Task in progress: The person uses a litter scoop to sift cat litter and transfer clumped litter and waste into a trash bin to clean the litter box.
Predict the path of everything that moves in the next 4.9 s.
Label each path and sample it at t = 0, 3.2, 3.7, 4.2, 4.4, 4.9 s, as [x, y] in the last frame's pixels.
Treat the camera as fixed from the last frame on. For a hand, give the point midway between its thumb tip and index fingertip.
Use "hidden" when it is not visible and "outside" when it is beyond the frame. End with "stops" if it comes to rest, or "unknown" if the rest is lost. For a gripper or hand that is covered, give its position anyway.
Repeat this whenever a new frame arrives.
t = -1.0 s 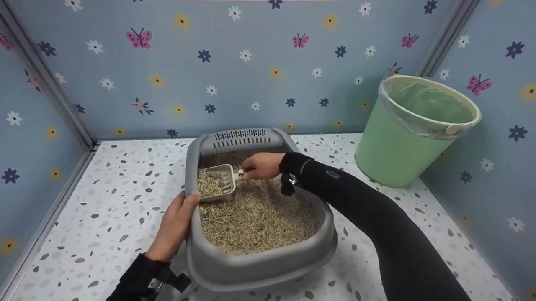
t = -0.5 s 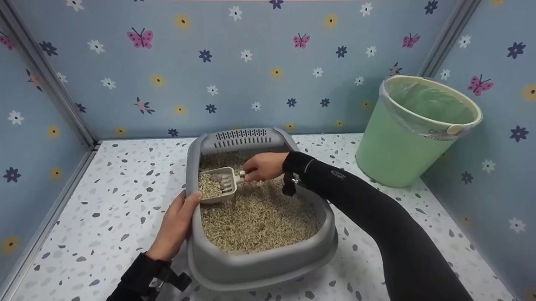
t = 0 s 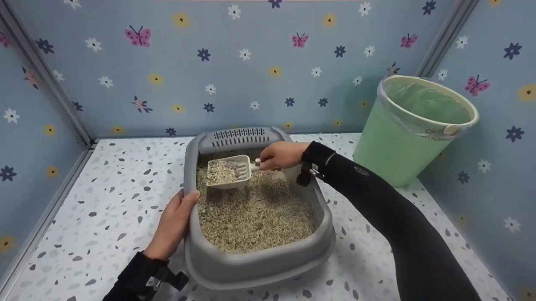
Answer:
white slotted litter scoop: [231, 171] [278, 173] [269, 167] [269, 172] [278, 172] [305, 144]
right hand: [258, 165] [297, 180] [296, 179] [298, 181] [306, 181] [334, 158]

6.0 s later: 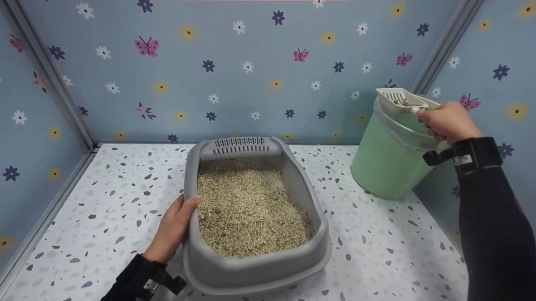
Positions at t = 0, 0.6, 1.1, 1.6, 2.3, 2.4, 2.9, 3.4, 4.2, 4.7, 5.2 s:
white slotted litter scoop: [401, 101] [410, 105] [404, 102] [353, 99] [271, 176] [273, 176] [259, 173] [244, 169] [228, 171] [220, 175] [218, 176]
right hand: [410, 117] [423, 120] [420, 121] [369, 117] [289, 168] [287, 165] [271, 166] [260, 168] [244, 166] [237, 167] [240, 169]

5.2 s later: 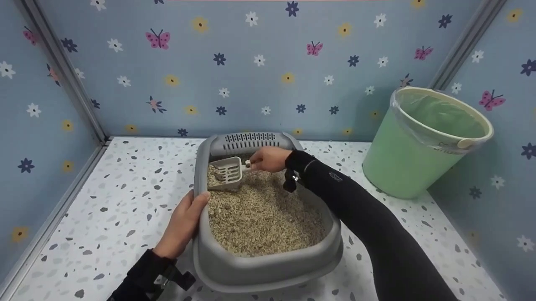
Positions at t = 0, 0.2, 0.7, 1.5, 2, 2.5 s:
white slotted litter scoop: [228, 171] [234, 171] [249, 177] [252, 196] [234, 201] [230, 193]
right hand: [250, 165] [258, 163] [274, 164] [269, 183] [253, 194] [255, 186]

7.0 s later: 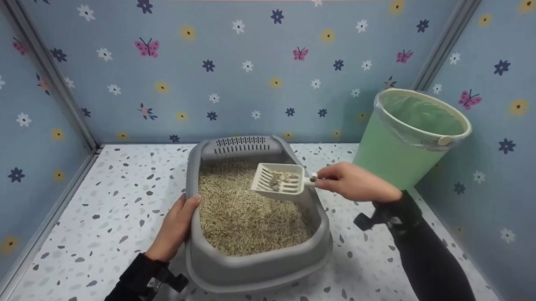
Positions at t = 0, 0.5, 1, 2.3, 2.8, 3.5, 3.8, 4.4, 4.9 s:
white slotted litter scoop: [281, 180] [286, 182] [292, 185] [380, 104] [410, 107] [409, 112] [413, 111] [396, 93] [283, 149]

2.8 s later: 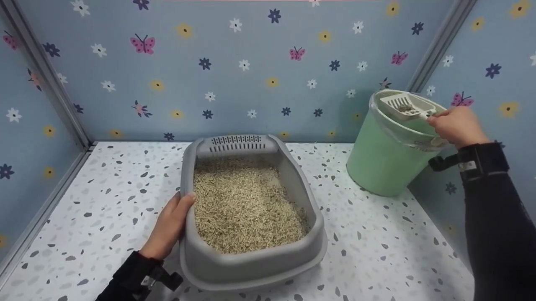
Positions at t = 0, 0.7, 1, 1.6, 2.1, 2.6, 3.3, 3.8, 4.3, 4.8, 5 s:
white slotted litter scoop: [403, 106] [402, 111] [407, 111] [390, 92] [279, 145] [242, 179] [240, 188] [263, 187] stops
left hand: [189, 189] [189, 191] [189, 191] [189, 189] [189, 190] [189, 189] [189, 189] [189, 189] [190, 195] [189, 201] [186, 199]
right hand: [424, 120] [426, 118] [428, 117] [411, 107] [302, 148] [259, 173] [262, 206] [256, 179] [290, 157] [284, 164] [286, 165]

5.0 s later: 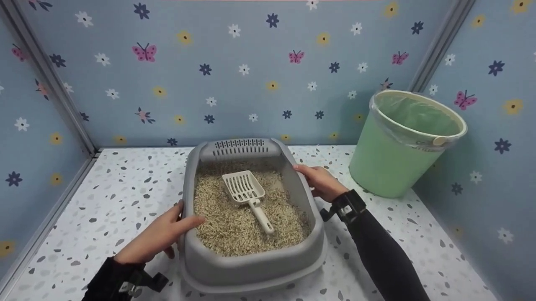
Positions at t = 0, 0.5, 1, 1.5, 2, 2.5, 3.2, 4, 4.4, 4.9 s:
gray plastic litter box: [251, 216] [246, 212] [248, 212] [239, 211] [239, 211] [242, 204] [242, 203] [242, 191] stops
left hand: [188, 203] [186, 191] [177, 226] [156, 202] [167, 234] [160, 193] [169, 217] [162, 218] [158, 202] [173, 193]
right hand: [287, 168] [296, 177] [296, 170] [304, 189] [311, 165] [322, 187] [317, 182] [312, 175] [311, 186] [314, 172]

